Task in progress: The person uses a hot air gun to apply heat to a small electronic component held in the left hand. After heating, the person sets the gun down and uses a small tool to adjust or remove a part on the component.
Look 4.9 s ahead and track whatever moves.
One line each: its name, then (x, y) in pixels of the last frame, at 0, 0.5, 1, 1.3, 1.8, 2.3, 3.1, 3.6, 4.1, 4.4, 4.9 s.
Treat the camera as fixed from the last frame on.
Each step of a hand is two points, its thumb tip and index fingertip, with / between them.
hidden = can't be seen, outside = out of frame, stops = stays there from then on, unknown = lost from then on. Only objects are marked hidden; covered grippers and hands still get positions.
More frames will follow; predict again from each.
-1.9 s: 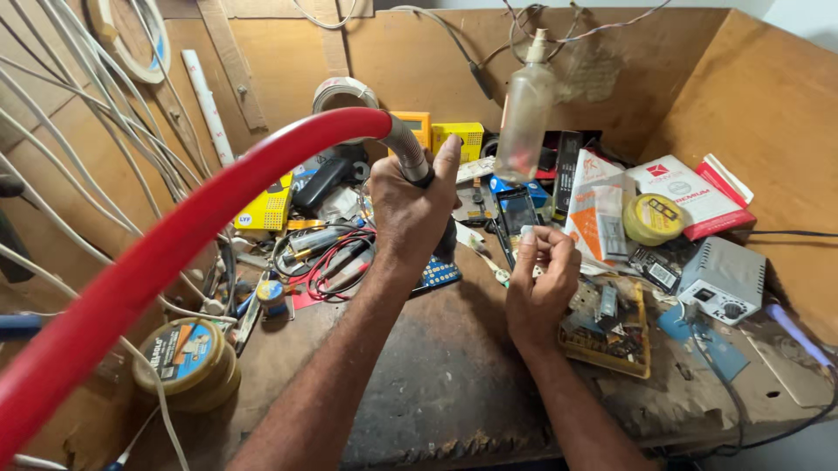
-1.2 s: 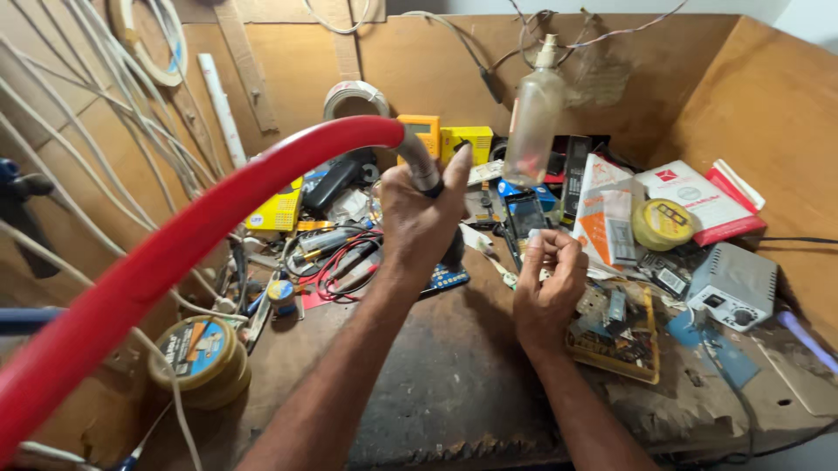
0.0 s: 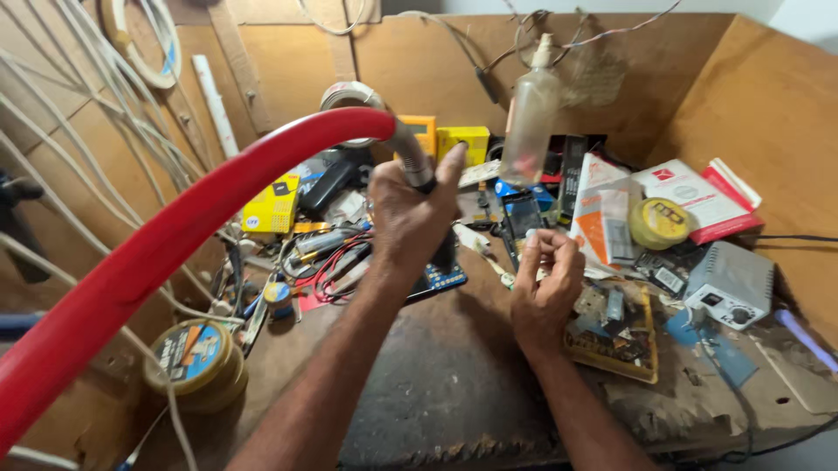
hot air gun with red hose: (428, 201) (420, 201) (424, 195) (420, 194) (427, 201) (427, 199) (418, 197) (411, 195) (416, 194) (419, 193) (425, 194)
left hand: (460, 147)/(454, 191) (454, 148)/(451, 188) (445, 136)/(442, 178) (439, 132)/(437, 177) (451, 142)/(450, 182) (457, 146)/(448, 186) (451, 142)/(450, 183) (436, 137)/(442, 176) (431, 131)/(428, 177) (437, 127)/(436, 169) (446, 137)/(445, 180)

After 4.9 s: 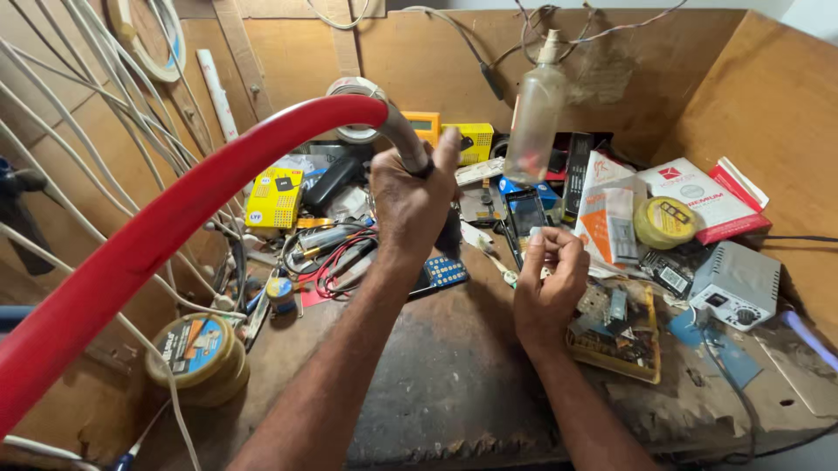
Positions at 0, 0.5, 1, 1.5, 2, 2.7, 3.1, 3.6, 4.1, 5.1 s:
hot air gun with red hose: (428, 191) (424, 195) (419, 191) (422, 190) (434, 195) (439, 196) (450, 199) (448, 199) (444, 198) (452, 201)
left hand: (450, 134)/(449, 176) (445, 139)/(444, 180) (447, 135)/(448, 175) (438, 125)/(439, 171) (455, 139)/(450, 179) (467, 143)/(465, 184) (478, 142)/(473, 190) stops

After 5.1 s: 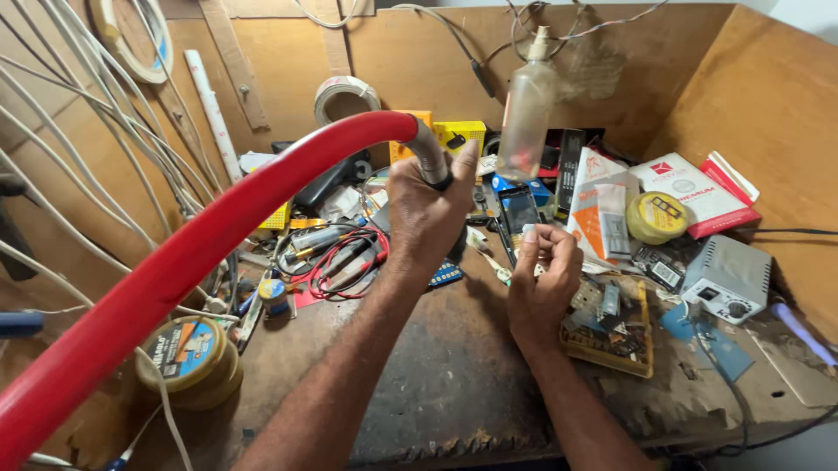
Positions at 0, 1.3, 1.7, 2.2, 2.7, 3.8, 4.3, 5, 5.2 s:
hot air gun with red hose: (444, 199) (429, 198) (413, 197) (415, 195) (417, 192) (427, 193) (424, 201) (375, 248) (383, 257)
left hand: (472, 145)/(468, 186) (455, 141)/(452, 183) (439, 142)/(446, 170) (442, 139)/(442, 181) (437, 131)/(435, 180) (448, 135)/(451, 177) (446, 141)/(439, 190) (366, 197)/(382, 235) (366, 215)/(392, 243)
right hand: (530, 233)/(538, 235) (529, 233)/(536, 235) (530, 235)/(537, 234) (531, 233)/(537, 234) (529, 233)/(536, 233) (530, 232)/(537, 234) (530, 234)/(537, 234) (523, 245)/(529, 243) (494, 286)/(480, 291)

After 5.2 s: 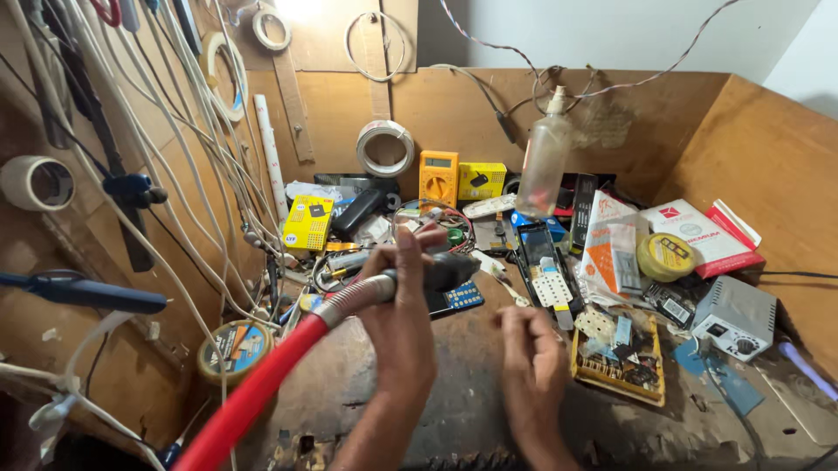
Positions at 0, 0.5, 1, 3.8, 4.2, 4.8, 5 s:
hot air gun with red hose: (414, 277) (467, 315) (470, 319) hidden hidden hidden hidden
left hand: (403, 238)/(422, 266) (479, 329)/(449, 276) (479, 419)/(466, 359) unknown
right hand: (512, 313)/(498, 318) (478, 302)/(465, 311) (471, 323)/(448, 335) (399, 386)/(404, 376) (398, 377)/(404, 369) (434, 354)/(435, 343) (482, 303)/(484, 297)

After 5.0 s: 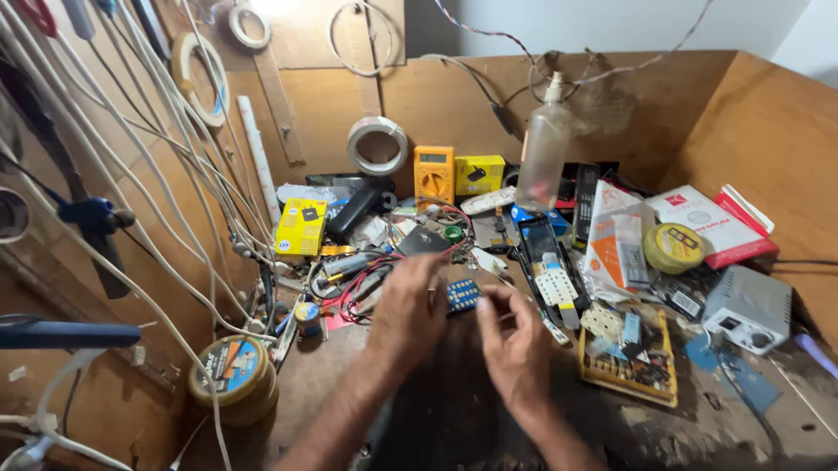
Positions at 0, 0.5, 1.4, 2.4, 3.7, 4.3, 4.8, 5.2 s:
left hand: (443, 284)/(445, 258) (448, 322)/(435, 273) (451, 310)/(436, 282) (452, 326)/(440, 287) (451, 326)/(431, 260) (460, 322)/(438, 271) (462, 308)/(436, 275) (464, 315)/(446, 305)
right hand: (485, 302)/(486, 295) (485, 302)/(483, 278) (505, 284)/(510, 283) (492, 302)/(488, 295) (468, 297)/(476, 292) (576, 250)/(576, 252) (500, 304)/(507, 301) (481, 291)/(486, 285)

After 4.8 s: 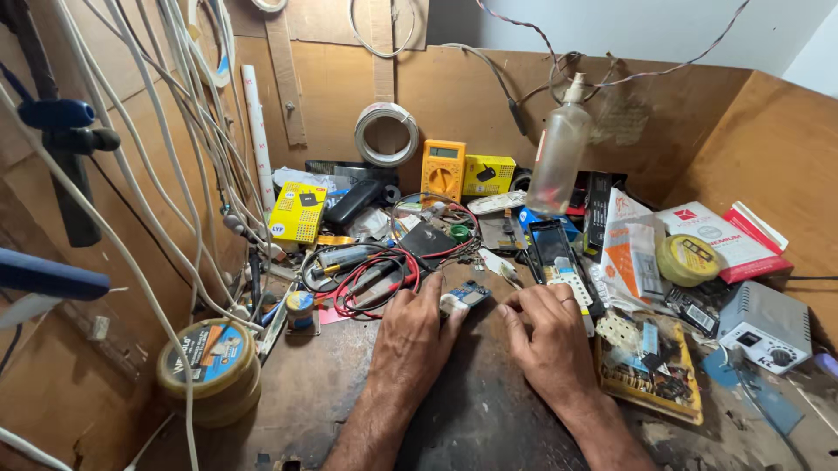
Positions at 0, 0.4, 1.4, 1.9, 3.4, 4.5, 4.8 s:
left hand: (463, 313)/(438, 276) (465, 321)/(446, 309) (466, 333)/(431, 257) (460, 325)/(422, 259) (441, 304)/(437, 286) (451, 320)/(431, 301) (451, 318)/(430, 308)
right hand: (504, 311)/(511, 308) (485, 296)/(490, 290) (471, 309)/(477, 304) (500, 278)/(508, 281) (497, 287)/(505, 281) (482, 304)/(497, 311) (522, 312)/(532, 315)

